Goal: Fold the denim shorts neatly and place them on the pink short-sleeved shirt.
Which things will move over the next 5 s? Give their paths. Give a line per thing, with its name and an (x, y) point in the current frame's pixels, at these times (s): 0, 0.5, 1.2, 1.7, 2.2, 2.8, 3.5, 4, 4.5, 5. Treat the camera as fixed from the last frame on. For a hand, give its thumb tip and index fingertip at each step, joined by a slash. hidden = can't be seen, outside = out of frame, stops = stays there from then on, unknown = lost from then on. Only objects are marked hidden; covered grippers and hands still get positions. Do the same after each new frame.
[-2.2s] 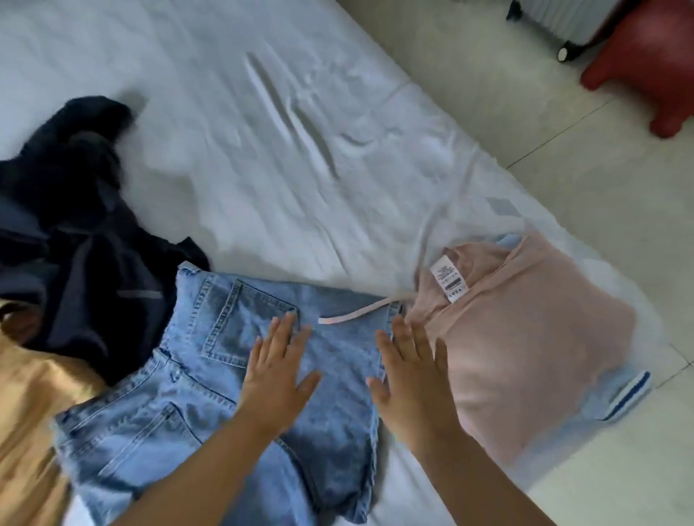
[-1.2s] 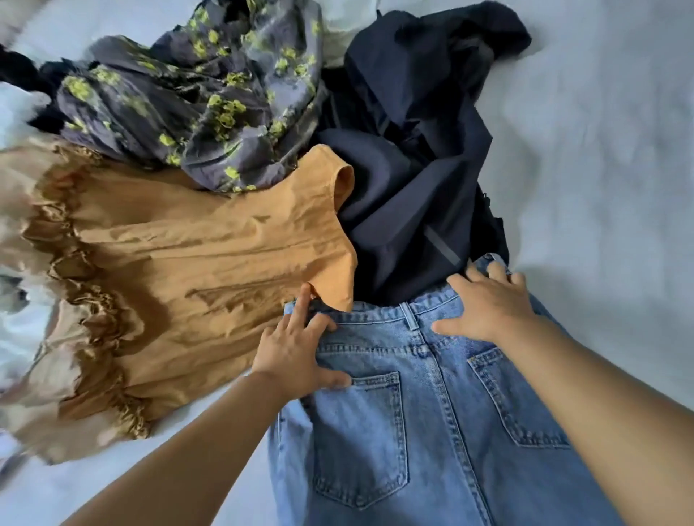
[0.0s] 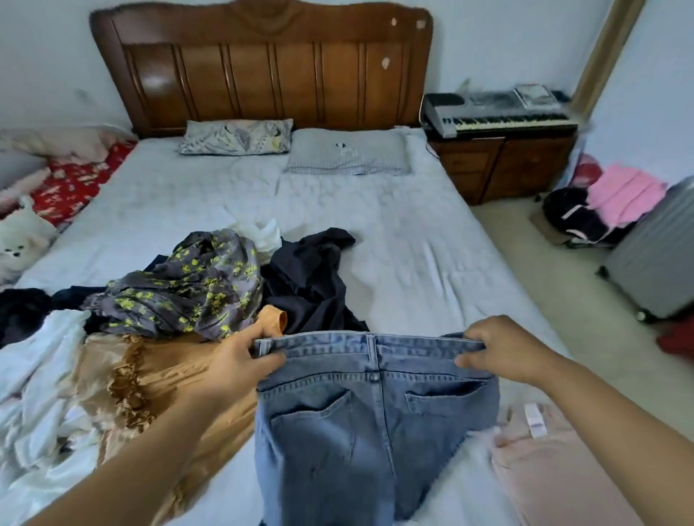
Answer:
blue denim shorts: (374, 423) (391, 347) (359, 323) (334, 316) (371, 332) (391, 318) (412, 249) (408, 368) (406, 410) (405, 416)
left hand: (281, 359)/(275, 353) (257, 244)/(258, 229) (333, 215)/(319, 192) (351, 230)/(342, 200) (351, 233)/(348, 213) (374, 271)/(391, 247) (391, 215)/(395, 199) (371, 398)/(378, 382) (383, 388)/(391, 379) (402, 348)/(405, 333)
right hand: (455, 362)/(481, 360) (493, 298)/(533, 291) (412, 229)/(436, 227) (363, 228)/(367, 195) (390, 295)/(428, 183) (420, 294)/(404, 254) (435, 224)/(436, 216) (417, 408)/(418, 397) (422, 398)/(424, 384) (446, 363)/(452, 345)

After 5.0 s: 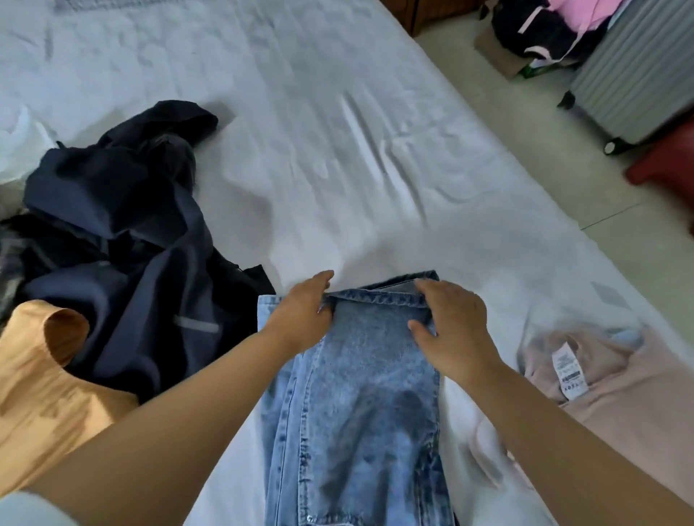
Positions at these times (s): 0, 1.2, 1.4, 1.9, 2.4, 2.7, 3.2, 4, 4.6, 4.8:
left hand: (329, 302)/(331, 270) (277, 304)/(268, 312) (286, 307)/(259, 320) (277, 308)/(269, 295) (334, 346)/(324, 304) (331, 348)/(325, 302) (390, 409)/(373, 358) (359, 399)/(336, 349) (352, 394)/(335, 345) (326, 365)/(301, 328)
right hand: (410, 316)/(415, 276) (456, 294)/(440, 310) (454, 292)/(463, 316) (427, 297)/(420, 266) (369, 321)/(382, 282) (367, 316)/(381, 277) (433, 346)/(449, 300) (431, 370)/(406, 332) (405, 325)/(404, 265) (420, 307)/(422, 260)

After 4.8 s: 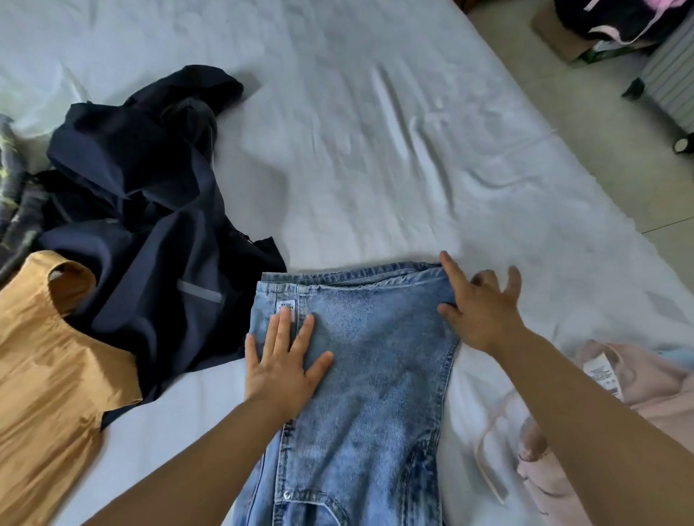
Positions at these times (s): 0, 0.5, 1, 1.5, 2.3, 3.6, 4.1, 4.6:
blue denim shorts: (352, 407) (351, 407) (358, 429) (343, 460) outside outside outside outside
left hand: (327, 348)/(305, 307) (290, 296)/(283, 248) (356, 412)/(374, 367) (124, 425)/(145, 395) outside/(309, 471) outside/(322, 461) (227, 488)/(267, 420) (246, 458)/(268, 416)
right hand: (436, 298)/(443, 245) (438, 306)/(425, 245) (455, 332)/(433, 311) (466, 462)/(439, 419) outside outside/(350, 442) (300, 500)/(304, 444) outside/(311, 485)

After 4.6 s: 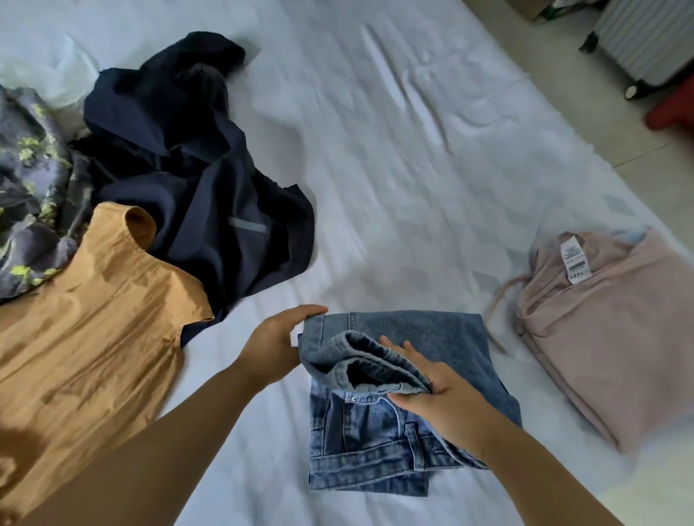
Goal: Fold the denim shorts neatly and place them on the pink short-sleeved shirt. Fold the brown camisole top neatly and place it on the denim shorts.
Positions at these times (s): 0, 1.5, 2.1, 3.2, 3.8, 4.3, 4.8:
blue denim shorts: (401, 390) (401, 400) (396, 398) (641, 321) (576, 317) stops
left hand: (311, 347)/(325, 313) (372, 419)/(338, 351) (373, 421)/(324, 345) (669, 374)/(589, 285) (657, 410)/(573, 312) (581, 319)/(558, 290) (226, 295)/(221, 281)
right hand: (380, 393)/(376, 336) (390, 411)/(412, 365) (421, 394)/(465, 332) outside (640, 393)/(642, 312) (619, 297)/(609, 281) (277, 260)/(281, 257)

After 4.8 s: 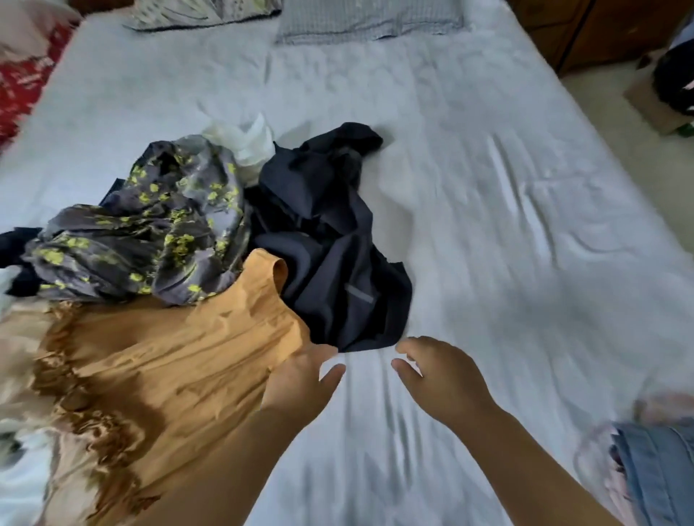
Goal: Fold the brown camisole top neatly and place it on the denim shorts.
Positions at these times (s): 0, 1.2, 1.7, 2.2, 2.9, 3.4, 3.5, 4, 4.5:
brown ruffled camisole top: (163, 374) (163, 390) (275, 381) (498, 307) (519, 199) (548, 100) (550, 181) (467, 462) (454, 430)
left hand: (341, 360)/(336, 343) (183, 349)/(171, 277) outside unknown
right hand: (395, 349)/(395, 343) (181, 353)/(195, 349) (290, 407)/(123, 515) unknown

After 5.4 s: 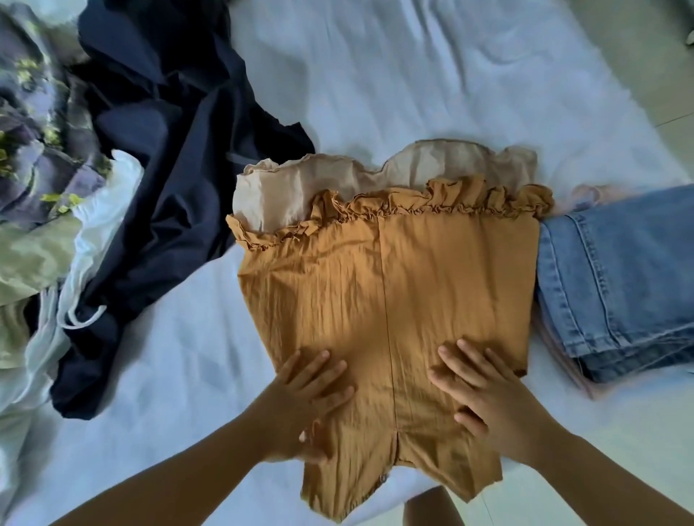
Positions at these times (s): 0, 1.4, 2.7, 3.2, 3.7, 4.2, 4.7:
brown ruffled camisole top: (388, 304) (388, 304) (388, 304) (372, 261) (337, 241) (302, 235) (320, 246)
left hand: (323, 466)/(340, 387) (370, 255)/(357, 223) (477, 263)/(440, 199) (495, 277)/(491, 236) (326, 288)/(311, 260) (239, 278)/(229, 250) (308, 263)/(277, 216)
right hand: (462, 439)/(433, 381) (393, 236)/(404, 203) (500, 179)/(546, 139) (512, 193)/(489, 161) (305, 166)/(290, 154) (267, 196)/(271, 158) (299, 246)/(308, 214)

